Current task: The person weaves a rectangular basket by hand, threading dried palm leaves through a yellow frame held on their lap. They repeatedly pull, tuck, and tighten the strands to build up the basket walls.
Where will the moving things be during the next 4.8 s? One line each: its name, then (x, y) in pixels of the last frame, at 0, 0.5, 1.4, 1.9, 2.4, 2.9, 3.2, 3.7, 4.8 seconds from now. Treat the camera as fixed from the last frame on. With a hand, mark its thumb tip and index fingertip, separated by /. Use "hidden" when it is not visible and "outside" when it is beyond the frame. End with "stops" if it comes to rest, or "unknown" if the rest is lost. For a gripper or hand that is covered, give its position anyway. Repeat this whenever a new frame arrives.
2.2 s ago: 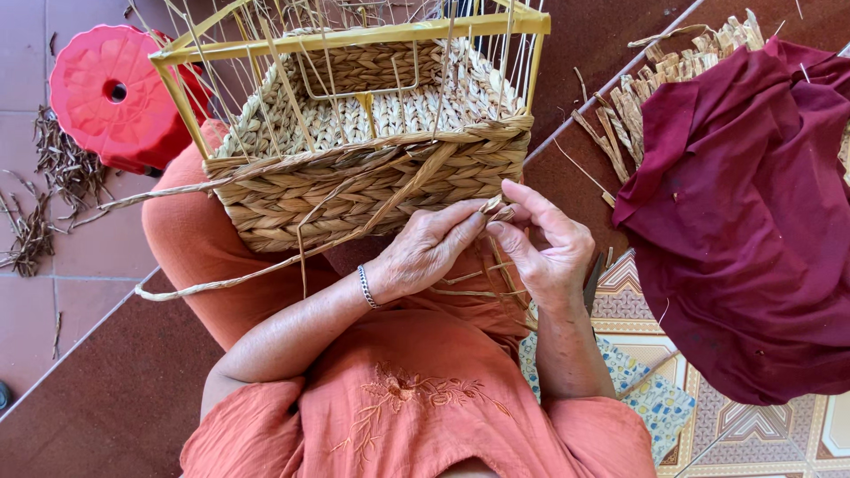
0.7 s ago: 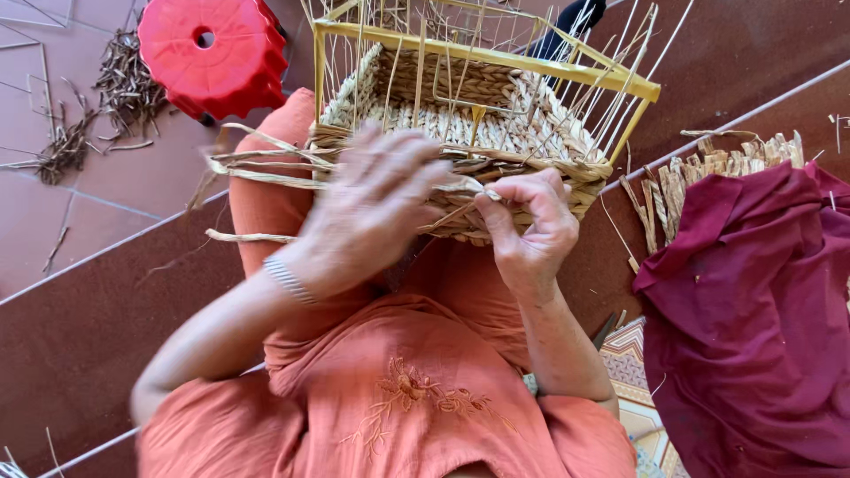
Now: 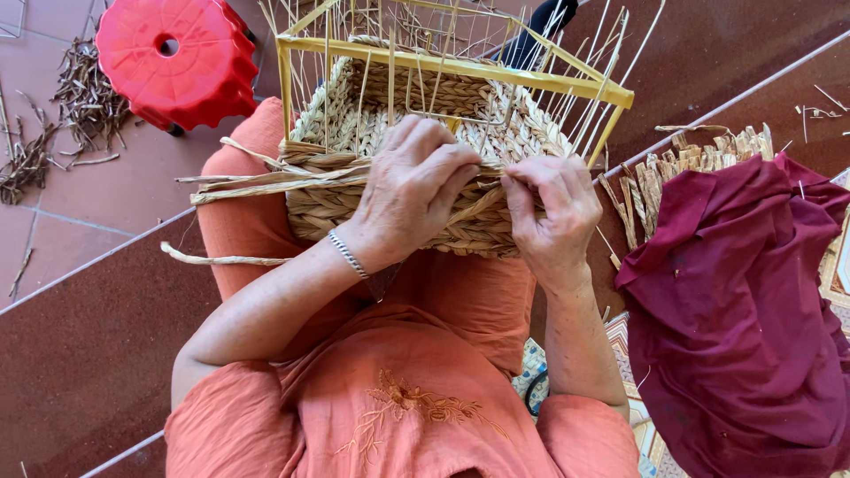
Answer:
dried palm leaf strands: (339, 177) (341, 177) (308, 184) (358, 192) (311, 157) (388, 172) (315, 196) (330, 197) (285, 190)
left hand: (472, 170)/(471, 157) (484, 194)/(496, 171) (424, 175)/(437, 152) (474, 156)/(471, 146) (459, 201)/(465, 180) (370, 192)/(381, 158) (406, 225)/(414, 182) (416, 238)/(421, 213) (410, 177)/(418, 151)
right hand: (507, 175)/(515, 167) (509, 173)/(513, 171) (482, 177)/(486, 161) (502, 166)/(500, 150) (480, 161)/(476, 149) (478, 153)/(491, 145) (471, 153)/(460, 150) (457, 166)/(459, 155) (448, 177)/(450, 161)

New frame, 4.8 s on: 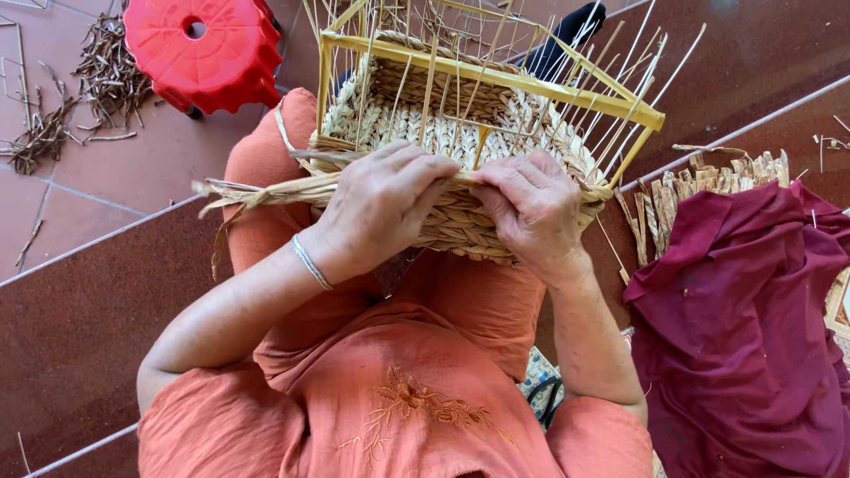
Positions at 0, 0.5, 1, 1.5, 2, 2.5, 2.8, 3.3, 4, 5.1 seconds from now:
dried palm leaf strands: (319, 189) (287, 128) (359, 103) (365, 101) (364, 115) (367, 115) (367, 120) (415, 141) (551, 170) (557, 174)
left hand: (442, 185)/(453, 159) (75, 126)/(56, 130) (455, 182)/(462, 161) (450, 162)/(454, 151) (468, 152)/(467, 150) (469, 158)/(474, 150) (467, 162)/(471, 152) (468, 161)/(468, 145) (438, 167)/(450, 136) (380, 180)/(388, 186)
right hand: (476, 186)/(480, 171) (494, 159)/(503, 152) (497, 159)/(512, 151) (496, 153)/(507, 147) (461, 186)/(495, 142) (461, 172)/(481, 166) (494, 169)/(509, 141) (529, 179)/(541, 135) (606, 188)/(592, 189) (673, 206)/(675, 203)

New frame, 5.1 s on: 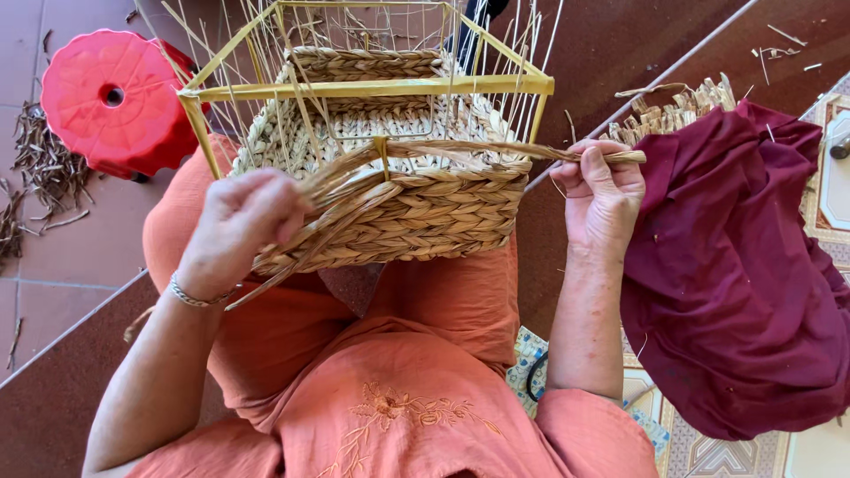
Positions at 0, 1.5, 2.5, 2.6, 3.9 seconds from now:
woven basket with yellow frame: (382, 149) (366, 147) (363, 146) (365, 148) (365, 140)
dried palm leaf strands: (478, 147) (315, 156) (246, 189) (241, 191) hidden
left hand: (301, 195)/(312, 199) (158, 190)/(179, 191) (273, 295)/(254, 267) (322, 253)/(302, 212) (377, 223)/(371, 207)
right hand: (599, 151)/(600, 147) (554, 160)/(547, 147) (416, 177)/(411, 167) (389, 172)/(375, 157) (376, 157)/(371, 146)

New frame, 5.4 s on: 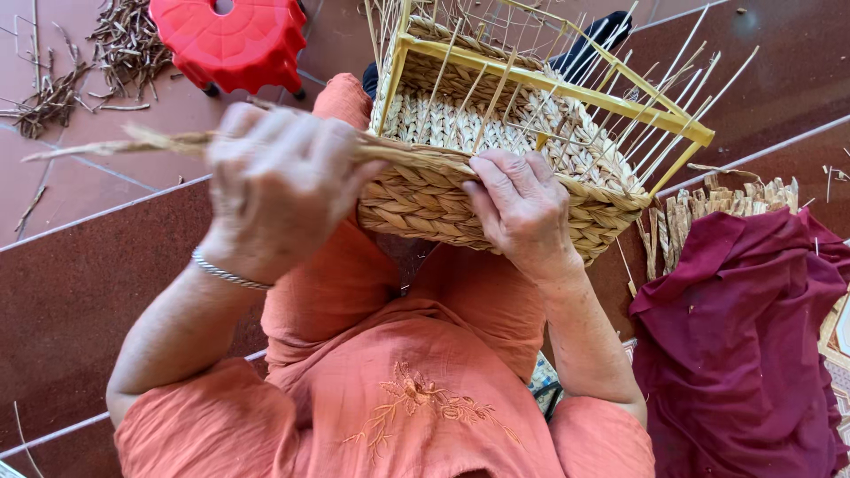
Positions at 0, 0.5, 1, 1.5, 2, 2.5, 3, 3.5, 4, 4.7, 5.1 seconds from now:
woven basket with yellow frame: (505, 138) (506, 140) (506, 137) (511, 145) (523, 164) (509, 175) (518, 174) (553, 166) (498, 134) (522, 135) (514, 131)
dried palm leaf strand: hidden hidden hidden hidden hidden hidden (670, 244) (418, 227) (366, 198) (338, 160) (417, 163)
left hand: (391, 162)/(343, 151) (461, 188)/(470, 158) (474, 135)/(480, 125) (433, 186)/(433, 150) (403, 147)/(368, 151) (357, 155)/(333, 162) (370, 161)/(344, 157) (397, 197)/(424, 189) (211, 36)/(190, 5) (464, 214)/(453, 179) (393, 178)/(382, 164)
right hand: (474, 183)/(476, 162) (500, 164)/(505, 150) (502, 161)/(504, 150) (480, 171)/(483, 166) (478, 146)/(492, 142) (702, 252)/(702, 250) (663, 252)/(673, 255) (479, 271)/(485, 262) (498, 150)/(511, 145) (509, 144)/(527, 131) (492, 153)/(482, 131)

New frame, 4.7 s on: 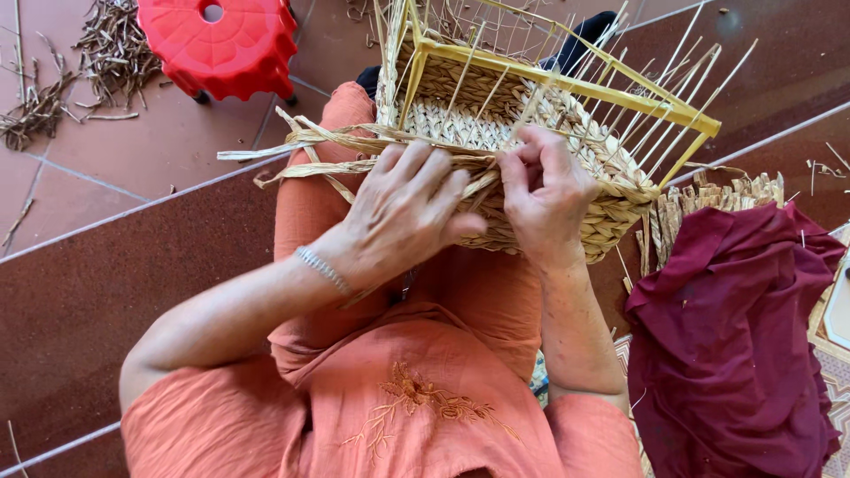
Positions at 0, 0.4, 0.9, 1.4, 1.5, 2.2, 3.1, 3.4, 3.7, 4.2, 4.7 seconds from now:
woven basket with yellow frame: (518, 143) (511, 140) (508, 141) (510, 144) (509, 146) (494, 140) (492, 133) (484, 133) stops
dried palm leaf strand: (339, 169) (416, 170) (425, 50) (389, 67) (404, 84) (413, 141) hidden hidden hidden hidden hidden
left hand: (463, 219)/(451, 185) (393, 185)/(383, 173) (463, 160)/(469, 141) (448, 181)/(460, 177) (455, 201)/(458, 177) (386, 188)/(393, 153) (411, 190)/(439, 158) (405, 153)/(416, 121) (451, 107)/(452, 88) (418, 96)/(411, 72) (401, 167)/(404, 109)
right hand: (504, 150)/(522, 138) (488, 159)/(479, 139) (489, 160)/(488, 145) (475, 152)/(475, 135) (472, 154)/(471, 143) (460, 134)/(451, 127) (457, 140)/(463, 136) (462, 139)/(461, 132) (466, 145)/(465, 135) (456, 140)/(461, 132) (445, 152)/(440, 141)

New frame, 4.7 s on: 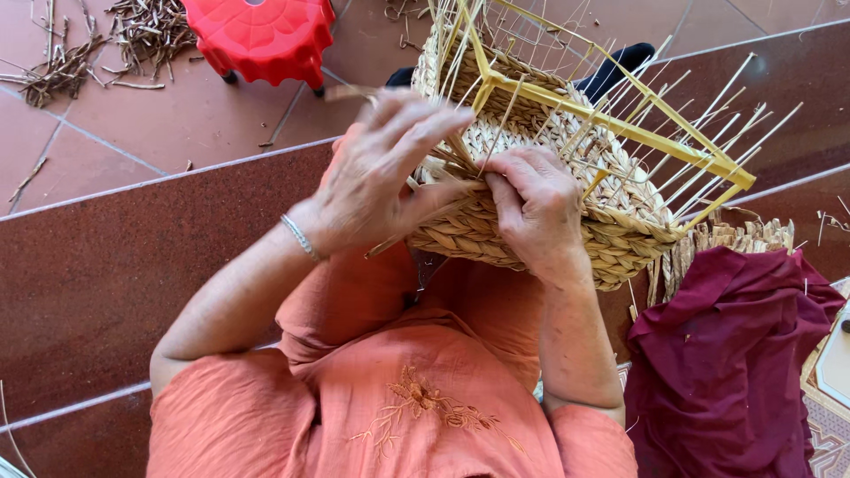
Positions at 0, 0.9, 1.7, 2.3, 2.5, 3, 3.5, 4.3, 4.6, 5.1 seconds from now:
woven basket with yellow frame: (542, 165) (532, 157) (531, 149) (532, 148) (529, 151) (538, 158) stops
left hand: (445, 181)/(460, 126) (420, 197)/(417, 176) (450, 122)/(462, 100) (454, 108)/(470, 62) (430, 111)/(448, 69) (387, 55)/(388, 41) (277, 15)/outside (420, 193)/(401, 157) (415, 216)/(421, 196) (395, 83)/(378, 79)
right hand: (486, 170)/(484, 159) (479, 178)/(472, 150) (484, 134)/(496, 125) (460, 148)/(469, 127) (473, 143)/(477, 121) (466, 149)/(473, 128) (465, 147)/(469, 123) (466, 151)/(472, 122) (466, 152)/(470, 123) (456, 151)/(461, 125)

